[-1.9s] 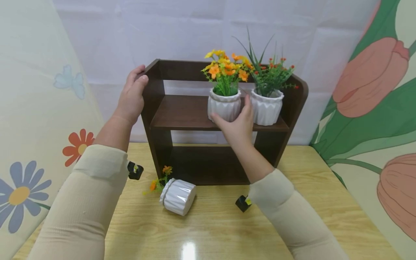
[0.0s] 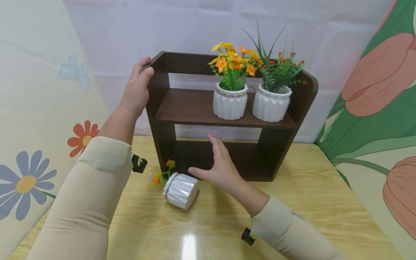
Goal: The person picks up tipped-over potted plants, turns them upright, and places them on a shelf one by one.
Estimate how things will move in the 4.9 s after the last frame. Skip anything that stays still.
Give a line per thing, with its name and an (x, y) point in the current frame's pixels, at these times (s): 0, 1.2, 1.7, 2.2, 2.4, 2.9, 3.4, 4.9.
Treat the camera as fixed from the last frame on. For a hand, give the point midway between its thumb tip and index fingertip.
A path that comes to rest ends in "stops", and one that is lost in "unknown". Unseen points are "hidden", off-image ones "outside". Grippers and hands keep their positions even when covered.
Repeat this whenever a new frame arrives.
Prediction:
right hand: (191, 150) (171, 177) (167, 182) (164, 185) (164, 185) (164, 186) (166, 186) (182, 188)

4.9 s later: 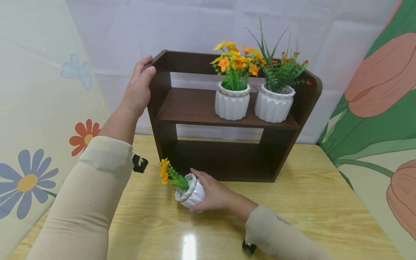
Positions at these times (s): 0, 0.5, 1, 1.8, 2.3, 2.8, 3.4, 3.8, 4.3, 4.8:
white ribbed pot with orange and yellow flowers: (190, 191) (194, 191) (199, 191) (204, 192) (206, 193) (208, 194) stops
right hand: (183, 188) (189, 189) (195, 188) (200, 189) (202, 190) (203, 190) stops

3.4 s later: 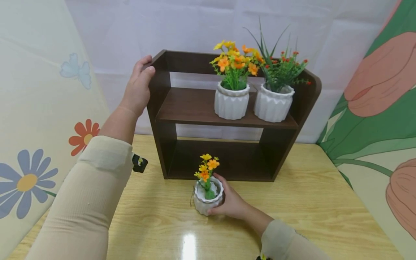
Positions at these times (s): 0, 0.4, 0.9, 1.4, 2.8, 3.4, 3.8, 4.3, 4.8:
white ribbed pot with orange and yellow flowers: (209, 194) (209, 194) (209, 195) (209, 195) (203, 176) (201, 164) (199, 153) (197, 138) (195, 121)
right hand: (204, 191) (204, 192) (204, 192) (203, 193) (197, 173) (194, 160) (192, 150) (191, 134) (189, 114)

